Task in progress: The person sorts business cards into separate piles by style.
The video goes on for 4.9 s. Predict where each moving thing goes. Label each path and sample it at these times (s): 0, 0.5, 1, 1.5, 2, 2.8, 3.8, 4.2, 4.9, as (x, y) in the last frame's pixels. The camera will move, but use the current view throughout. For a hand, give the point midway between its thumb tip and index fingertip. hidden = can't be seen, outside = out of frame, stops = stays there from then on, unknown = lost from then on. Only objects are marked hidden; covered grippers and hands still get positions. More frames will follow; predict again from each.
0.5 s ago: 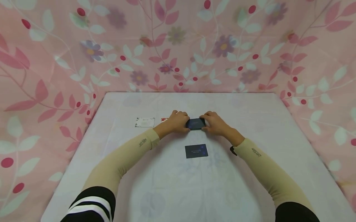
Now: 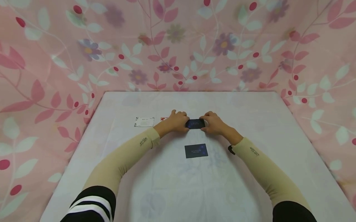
left hand: (188, 125) (187, 125) (188, 125) (188, 125) (187, 120) (124, 112) (121, 124) (122, 124) (157, 138)
right hand: (200, 124) (200, 123) (200, 124) (201, 124) (203, 116) (232, 120) (230, 130) (229, 129) (211, 137)

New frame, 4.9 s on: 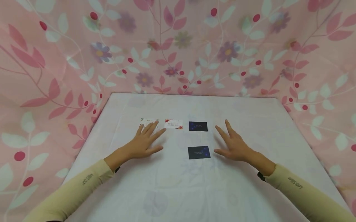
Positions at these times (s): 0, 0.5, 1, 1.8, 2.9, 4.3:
dark blue business card: (199, 152) (199, 152) (199, 151) (198, 146) (198, 139) (199, 126)
left hand: (162, 138) (191, 152) (194, 150) (193, 145) (193, 140) (195, 126)
right hand: (214, 139) (202, 145) (199, 152) (200, 142) (201, 140) (201, 127)

